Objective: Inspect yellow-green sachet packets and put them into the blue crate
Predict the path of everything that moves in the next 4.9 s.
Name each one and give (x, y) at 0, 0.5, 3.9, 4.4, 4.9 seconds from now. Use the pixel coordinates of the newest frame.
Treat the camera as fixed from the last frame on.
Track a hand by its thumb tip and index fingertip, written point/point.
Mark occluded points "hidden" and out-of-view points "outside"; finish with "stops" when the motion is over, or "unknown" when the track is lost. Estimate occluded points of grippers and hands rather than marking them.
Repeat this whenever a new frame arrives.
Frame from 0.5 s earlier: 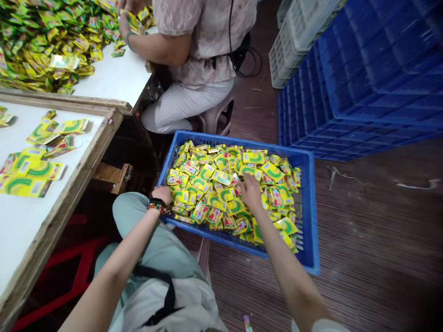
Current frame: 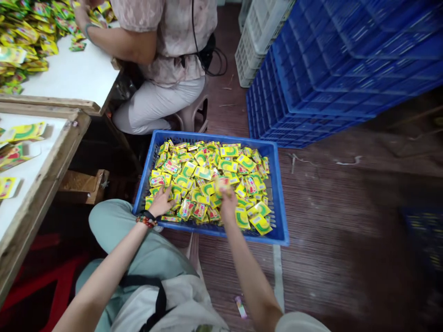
blue plastic crate of yellow packets: (210, 185) (210, 185) (238, 180) (246, 167) (341, 184)
left hand: (176, 200)/(172, 186) (177, 204)/(175, 196) (181, 145)/(178, 141) unknown
right hand: (212, 192)/(217, 179) (241, 187)/(248, 179) unknown

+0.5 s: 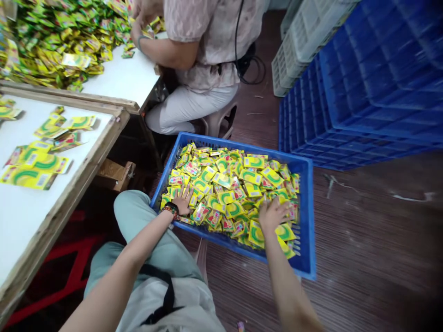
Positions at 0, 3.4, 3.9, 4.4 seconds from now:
blue plastic crate of yellow packets: (234, 198) (262, 192) (272, 181) (402, 222)
left hand: (192, 204)/(191, 197) (205, 148)/(203, 143) unknown

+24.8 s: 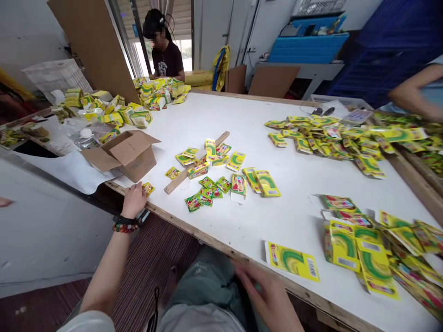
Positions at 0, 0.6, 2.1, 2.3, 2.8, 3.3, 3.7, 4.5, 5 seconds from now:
small yellow sachet: (147, 189) (171, 189) hidden hidden hidden hidden hidden hidden hidden
small green sachet: (206, 196) (197, 209) (302, 234) (286, 235) (283, 252) (263, 235) hidden hidden hidden
small yellow carton with white flap: hidden hidden (249, 223) (251, 234) (258, 250) (253, 245) (253, 238) (260, 250) (256, 251)
left hand: (144, 191)/(145, 185) (174, 190)/(170, 188) (258, 233)/(250, 205) (255, 240)/(256, 215) (262, 255)/(266, 231) (262, 253)/(255, 225) (254, 243)/(248, 222) (267, 263)/(256, 234) (261, 255)/(257, 232)
right hand: (236, 270)/(226, 263) (205, 208)/(200, 202) (302, 236)/(302, 231) (285, 234)/(278, 228) (289, 248)/(268, 236) (268, 229)/(263, 227) (260, 239)/(246, 225) (258, 246)/(256, 226) (249, 244)/(246, 224)

